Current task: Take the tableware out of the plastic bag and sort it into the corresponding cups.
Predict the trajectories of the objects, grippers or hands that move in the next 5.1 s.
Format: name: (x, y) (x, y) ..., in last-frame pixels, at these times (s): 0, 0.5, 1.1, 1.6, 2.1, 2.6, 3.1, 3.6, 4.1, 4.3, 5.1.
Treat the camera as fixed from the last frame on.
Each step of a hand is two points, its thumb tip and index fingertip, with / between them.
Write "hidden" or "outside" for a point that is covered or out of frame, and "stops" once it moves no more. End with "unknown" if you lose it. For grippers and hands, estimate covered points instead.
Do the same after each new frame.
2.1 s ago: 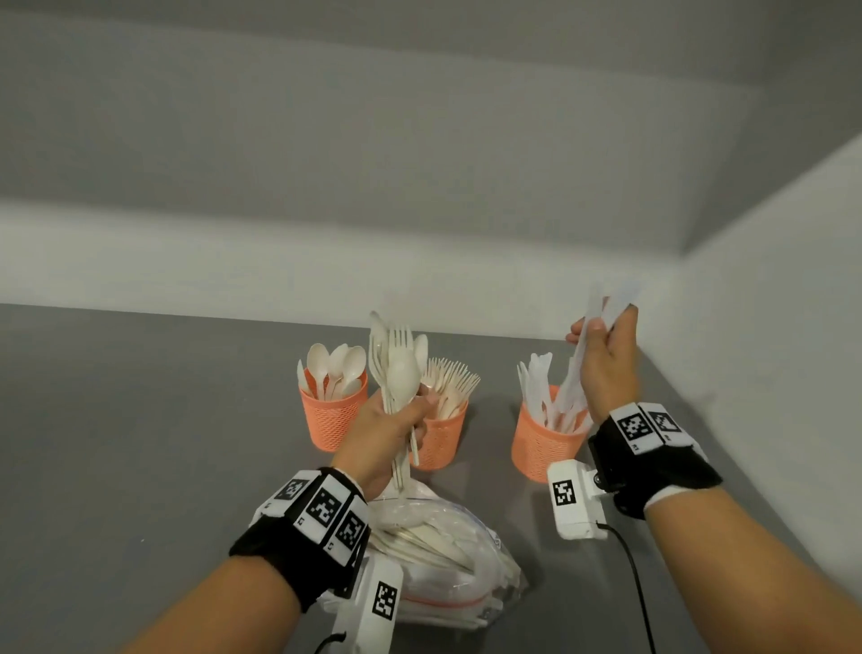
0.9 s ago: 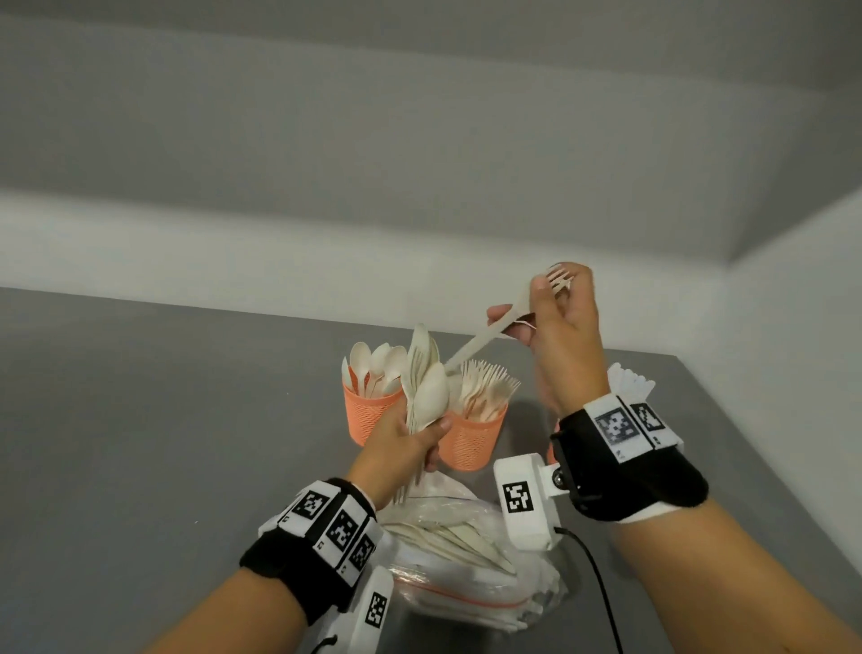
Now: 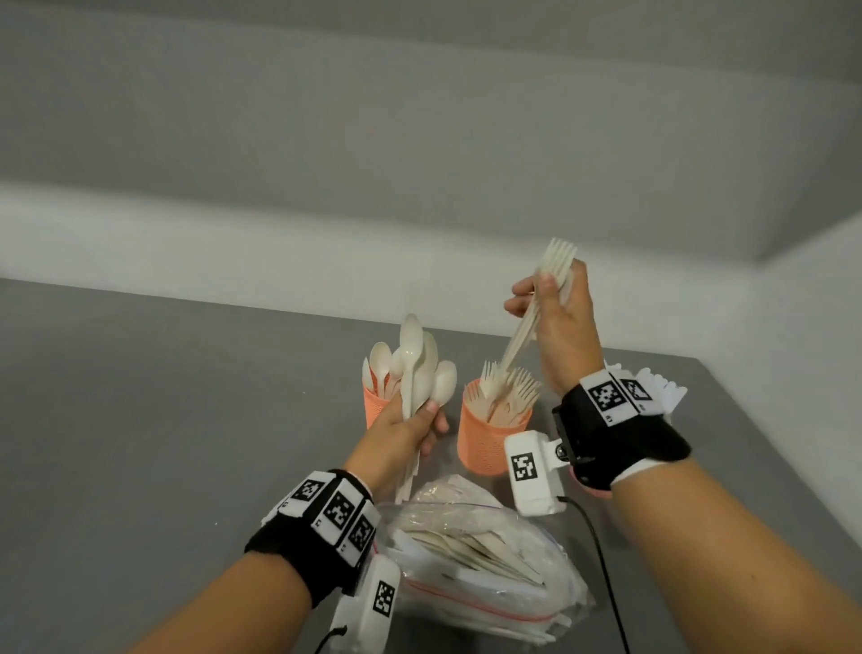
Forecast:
clear plastic zip bag: (480, 561) (480, 561) (480, 561) (480, 561) (480, 561) (465, 558) (467, 526) (468, 524) (467, 531) (469, 526) (467, 547)
bunch of cream spoons and forks: (416, 391) (414, 381) (466, 339) (429, 344) (400, 386) hidden hidden hidden hidden hidden hidden
bunch of mixed plastic cutlery: hidden hidden hidden hidden hidden hidden hidden (457, 504) (461, 515) (470, 506) (485, 499)
left hand: (440, 395)/(446, 421) (444, 395)/(444, 379) (388, 369)/(357, 326) (419, 408)/(378, 332) (421, 414)/(370, 334) (424, 532)/(439, 503) (420, 530)/(439, 458) (413, 511)/(438, 453) (409, 516)/(435, 461) (406, 496)/(427, 474) (389, 481)/(389, 491)
right hand: (547, 270)/(535, 271) (461, 346)/(491, 313) (449, 315)/(461, 310) (404, 333)/(430, 314) (418, 326)/(412, 310) (464, 566)/(462, 545) (458, 562)/(473, 532) (473, 549)/(481, 499) (488, 554)/(478, 504) (498, 536)/(487, 494) (490, 553)/(474, 494)

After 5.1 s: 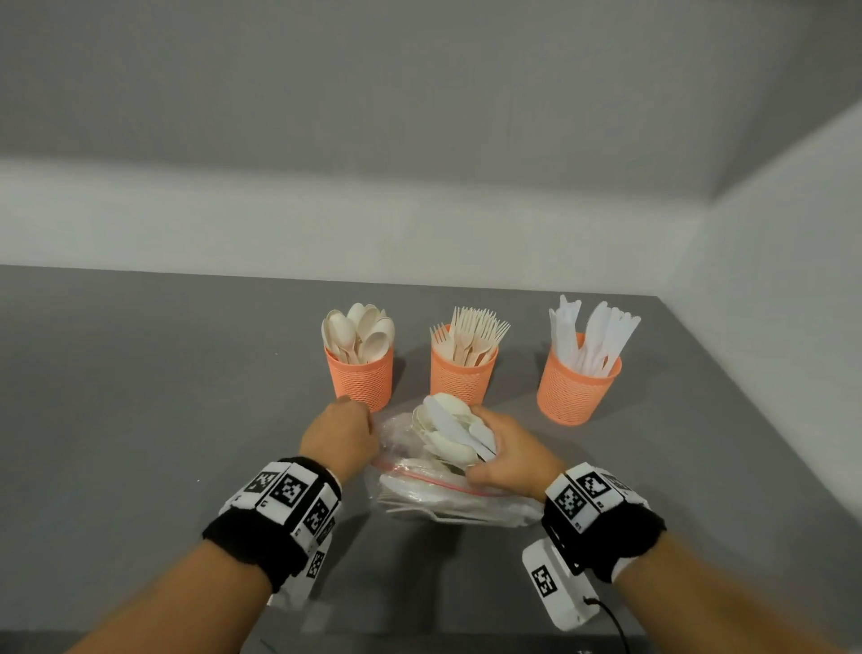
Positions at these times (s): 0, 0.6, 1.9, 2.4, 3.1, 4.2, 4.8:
clear plastic zip bag: (444, 479) (462, 472) (481, 479) stops
bunch of mixed plastic cutlery: (455, 432) (489, 400) (457, 378) (436, 365) (439, 349) (438, 331) (439, 329)
few white plastic knives: hidden hidden (491, 345) (526, 314) (585, 310) hidden hidden
left hand: (364, 425)/(365, 434) (435, 455)/(425, 420) (488, 382)/(492, 366) (463, 373)/(468, 375) (469, 351)/(470, 354) (444, 292)/(474, 318) (459, 314)/(472, 312)
right hand: (462, 477)/(446, 428) (476, 440)/(474, 387) (484, 353)/(472, 367) (517, 310)/(499, 320) (585, 286)/(571, 286) (445, 368)/(440, 333) (469, 349)/(461, 359)

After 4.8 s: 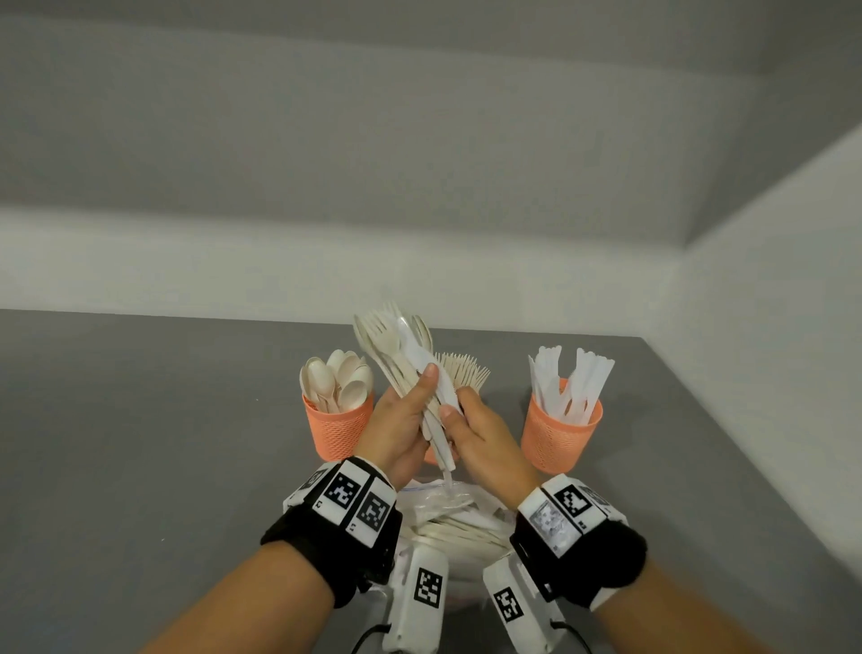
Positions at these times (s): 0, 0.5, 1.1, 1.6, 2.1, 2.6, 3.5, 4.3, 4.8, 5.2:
bunch of mixed plastic cutlery: (415, 380) (423, 387) (432, 398) (427, 378) (455, 381) (456, 383) (421, 381) (433, 394) (424, 410) (364, 391)
few white plastic knives: (431, 378) (461, 346) (446, 363) (478, 387) (610, 328) (571, 384) hidden hidden hidden hidden
few cream plastic forks: hidden hidden hidden hidden hidden hidden (487, 370) (486, 360) (481, 348) (515, 311)
left hand: (434, 365)/(448, 362) (463, 400)/(479, 373) (460, 424)/(477, 380) (463, 382)/(474, 373) (483, 382)/(482, 393) (485, 397)/(490, 391) (448, 384)/(461, 393) (465, 429)/(464, 409) (447, 428)/(456, 424) (389, 400)/(386, 404)
right hand: (444, 401)/(437, 410) (444, 378)/(449, 382) (443, 389)/(438, 389) (473, 372)/(454, 381) (597, 326)/(591, 326) (557, 355)/(548, 360) (496, 347)/(486, 345) (468, 323)/(453, 320) (493, 294)/(478, 304) (499, 283)/(515, 260)

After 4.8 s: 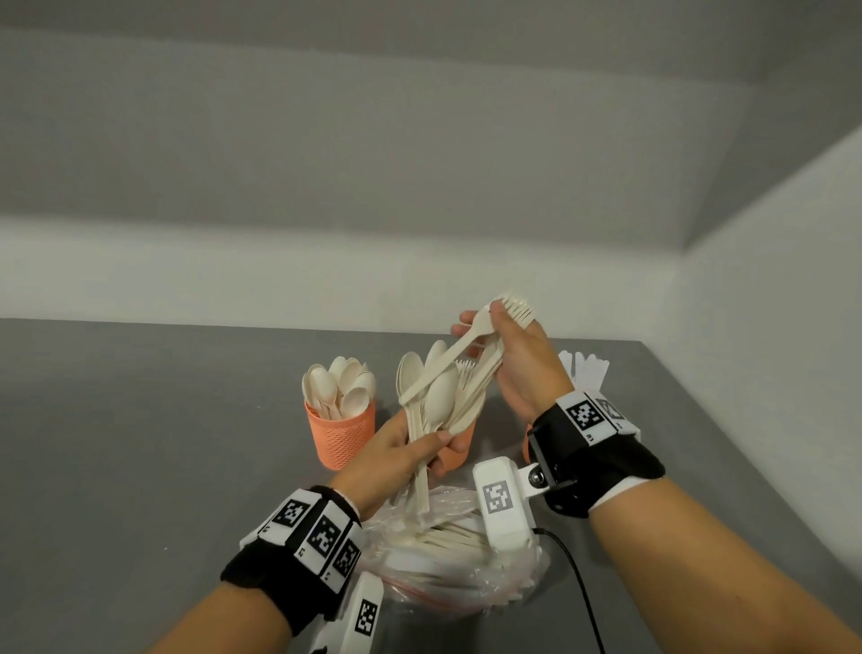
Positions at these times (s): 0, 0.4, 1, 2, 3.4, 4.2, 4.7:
bunch of mixed plastic cutlery: (426, 415) (366, 397) (348, 385) (378, 359) (363, 349) (356, 386) hidden
few cream plastic forks: (482, 353) (515, 317) (458, 354) (457, 382) (457, 382) hidden hidden
left hand: (449, 433)/(458, 429) (391, 406)/(388, 410) (376, 395)/(389, 390) (392, 396)/(391, 354) (381, 409)/(341, 342) (335, 386)/(318, 363) (389, 523)/(398, 519)
right hand: (493, 300)/(479, 310) (499, 289)/(515, 266) (440, 336)/(446, 343) (353, 359)/(357, 353) (343, 347)/(363, 322) (377, 325)/(365, 321) (444, 591)/(438, 524)

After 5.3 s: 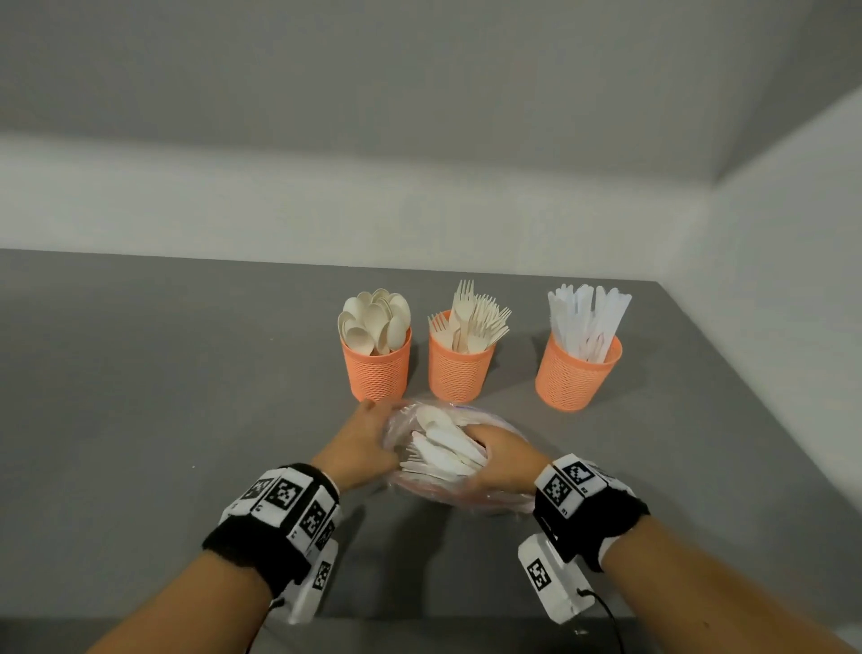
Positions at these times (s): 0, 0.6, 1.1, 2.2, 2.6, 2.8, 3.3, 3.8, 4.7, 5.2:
clear plastic zip bag: (455, 456) (460, 467) (473, 469) stops
bunch of mixed plastic cutlery: (444, 448) (481, 411) (523, 358) (457, 358) (449, 329) (450, 320) (449, 318) (442, 314) (430, 327) (444, 332)
few white plastic knives: hidden hidden hidden (476, 372) (509, 347) (487, 320) (509, 334) (479, 309) (476, 360) (657, 276)
left hand: (402, 459)/(413, 407) (438, 450)/(427, 394) (517, 439)/(491, 368) (480, 347)/(491, 350) (468, 349)/(463, 341) (478, 357)/(464, 329) (486, 358)/(483, 329) (471, 364)/(473, 319) (473, 331)/(485, 341) (482, 337)/(488, 332)
right hand: (447, 489)/(449, 452) (463, 445)/(462, 416) (487, 356)/(489, 344) (473, 348)/(460, 362) (490, 311)/(479, 315) (446, 338)/(456, 329) (496, 301)/(478, 310) (440, 328)/(456, 319) (460, 354)/(456, 375) (648, 263)/(637, 253)

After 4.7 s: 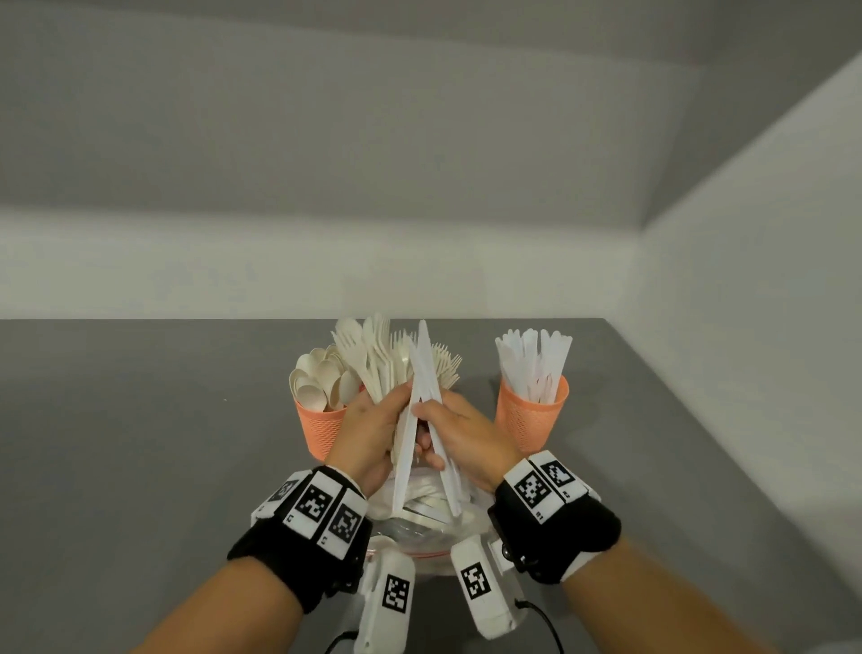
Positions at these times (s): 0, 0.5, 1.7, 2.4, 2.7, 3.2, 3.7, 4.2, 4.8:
bunch of mixed plastic cutlery: (380, 380) (395, 384) (416, 410) (419, 414) (407, 409) (401, 407) (399, 404) (380, 395) (367, 392)
few white plastic knives: (426, 411) (589, 320) hidden hidden hidden hidden hidden hidden hidden
single white plastic knife: hidden hidden (454, 330) (559, 367) stops
few cream plastic forks: hidden hidden hidden hidden hidden hidden hidden (461, 371) (410, 384)
left hand: (421, 382)/(435, 391) (430, 387)/(438, 381) (455, 440)/(455, 428) (454, 420)/(456, 436) (443, 404)/(447, 419) (435, 428)/(453, 398) (416, 403)/(432, 378) (407, 400)/(414, 392) (378, 364)/(408, 383)
right hand: (410, 405)/(406, 427) (580, 309)/(569, 300) (478, 289)/(468, 298) (559, 358)/(554, 361) (488, 345)/(481, 339) (397, 390)/(404, 386) (401, 387)/(393, 401) (426, 339)/(435, 336) (380, 357)/(369, 361)

